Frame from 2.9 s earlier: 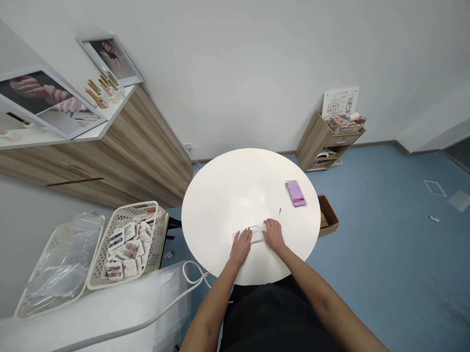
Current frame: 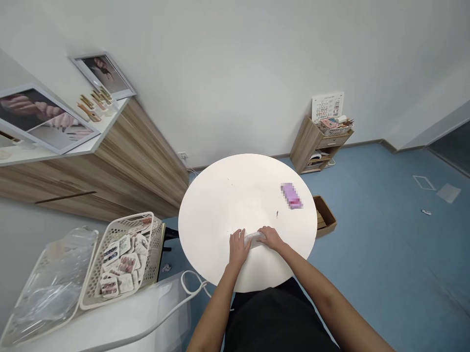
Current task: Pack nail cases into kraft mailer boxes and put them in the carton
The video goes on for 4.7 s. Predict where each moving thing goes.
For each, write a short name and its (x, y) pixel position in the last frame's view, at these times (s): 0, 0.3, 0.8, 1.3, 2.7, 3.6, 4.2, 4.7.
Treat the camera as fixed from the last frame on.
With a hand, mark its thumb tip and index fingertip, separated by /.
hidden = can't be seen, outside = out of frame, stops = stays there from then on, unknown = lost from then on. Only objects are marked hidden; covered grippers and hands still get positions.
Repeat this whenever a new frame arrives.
nail case in white foam wrap: (253, 239) (254, 237) (254, 237) (253, 241) (250, 229) (244, 232) (251, 229) (249, 226)
left hand: (249, 240)/(248, 231) (250, 251)/(256, 234) (250, 245)/(254, 232) (249, 247)/(251, 239) (247, 244)/(249, 229) (237, 238)/(238, 240) (252, 236)/(252, 231) (251, 241)/(256, 230)
right hand: (257, 239)/(257, 235) (256, 235)/(256, 228) (257, 244)/(253, 230) (258, 245)/(256, 237) (260, 229)/(260, 227) (258, 251)/(247, 235) (262, 240)/(253, 231) (258, 224)/(250, 218)

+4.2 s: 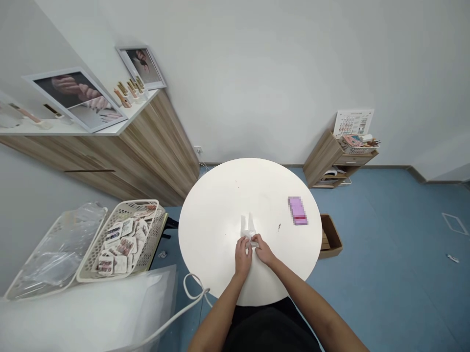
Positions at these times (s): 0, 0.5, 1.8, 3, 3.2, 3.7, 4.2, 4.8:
nail case in white foam wrap: (249, 238) (248, 234) (250, 225) (252, 219) stops
left hand: (248, 245)/(250, 240) (247, 250)/(253, 239) (246, 229)/(250, 222) (170, 303)/(174, 291) outside outside outside unknown
right hand: (258, 251)/(251, 240) (257, 233)/(250, 225) (257, 234)/(251, 228) (219, 240)/(211, 236) (176, 284)/(165, 282) outside outside unknown

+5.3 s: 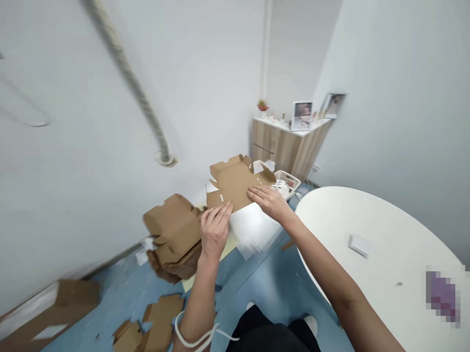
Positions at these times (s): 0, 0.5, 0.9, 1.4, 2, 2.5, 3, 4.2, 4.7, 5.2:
kraft mailer box: (236, 183) (341, 229) (336, 243) (336, 242) (337, 238) (334, 235) stops
left hand: (227, 218)/(235, 206) (321, 242)/(333, 240) (314, 260)/(320, 253) (319, 263)/(320, 252) (333, 258)/(335, 262) (331, 254)/(332, 260) (329, 255)/(340, 234) (328, 257)/(335, 236) (330, 260)/(334, 235) (335, 262)/(334, 236)
right hand: (256, 200)/(245, 195) (353, 248)/(341, 239) (346, 275)/(336, 264) (345, 271)/(336, 265) (355, 248)/(354, 249) (349, 242)/(347, 243) (347, 243)/(347, 245) (364, 252)/(360, 255) (346, 251)/(348, 256) (352, 254)/(351, 254)

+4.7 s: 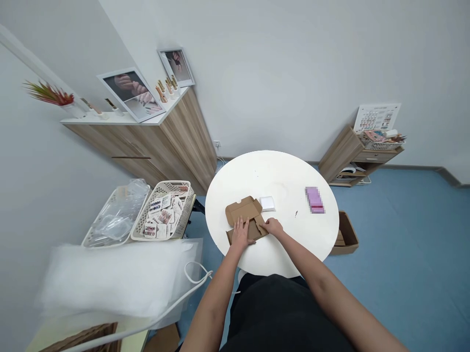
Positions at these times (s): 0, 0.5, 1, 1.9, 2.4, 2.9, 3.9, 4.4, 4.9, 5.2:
left hand: (254, 244)/(248, 218) (258, 243)/(248, 219) (252, 243)/(251, 217) (239, 224)/(241, 225) (234, 234)/(234, 238) (240, 235)/(242, 238) (243, 233)/(240, 230) (241, 233)/(240, 226) (242, 233)/(239, 225) (255, 240)/(248, 218)
right hand: (261, 225)/(265, 227) (266, 224)/(266, 222) (256, 233)/(251, 216) (260, 239)/(251, 216) (259, 239)/(252, 217) (260, 239)/(251, 217) (260, 238)/(252, 217) (260, 239)/(251, 217) (259, 240)/(251, 218) (257, 238)/(248, 217)

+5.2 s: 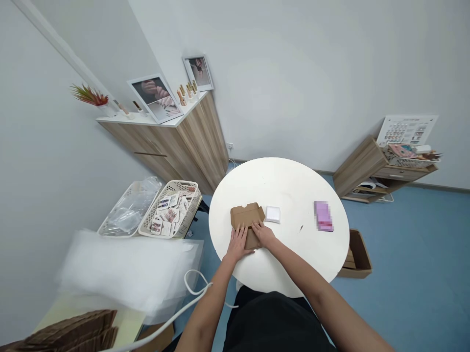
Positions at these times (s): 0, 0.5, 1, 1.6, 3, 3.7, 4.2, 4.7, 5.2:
nail case in white foam wrap: (272, 213) (271, 213) (272, 220) (271, 220) (269, 234) (269, 234) hidden hidden hidden
kraft mailer box: (248, 226) (243, 218) (242, 216) (261, 218) (268, 219) (271, 232) (274, 232) (274, 239) (274, 237)
left hand: (254, 251)/(250, 226) (247, 238)/(240, 217) (246, 237)/(240, 216) (265, 241)/(258, 215) (254, 204)/(250, 202) (257, 218)/(258, 216) (258, 240)/(262, 230) (257, 256)/(262, 239) (261, 252)/(261, 237)
right hand: (257, 249)/(249, 225) (272, 211)/(277, 202) (270, 222)/(272, 215) (273, 220)/(277, 218) (279, 201)/(282, 202) (288, 219)/(284, 217) (296, 237)/(288, 230) (295, 255)/(286, 238) (294, 252)/(286, 236)

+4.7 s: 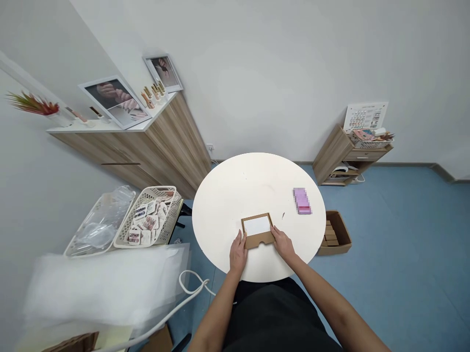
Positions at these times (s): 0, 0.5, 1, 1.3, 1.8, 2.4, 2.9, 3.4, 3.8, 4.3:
kraft mailer box: (258, 230) (257, 228) (255, 222) (254, 219) (252, 219) (251, 219) (251, 218) (260, 223) (325, 235) (406, 250)
left hand: (243, 249)/(246, 232) (246, 244)/(245, 230) (241, 221)/(239, 223) (241, 215)/(239, 219) (240, 214)/(240, 218) (237, 226)/(240, 215) (239, 227)/(240, 216) (248, 226)/(253, 219) (309, 235)/(314, 227) (387, 250)/(387, 241)
right hand: (279, 241)/(269, 227) (277, 238)/(269, 226) (267, 218)/(265, 219) (266, 214)/(265, 216) (265, 215)/(263, 212) (267, 220)/(262, 210) (267, 221)/(261, 211) (271, 230)/(271, 214) (339, 245)/(338, 231) (427, 260)/(420, 247)

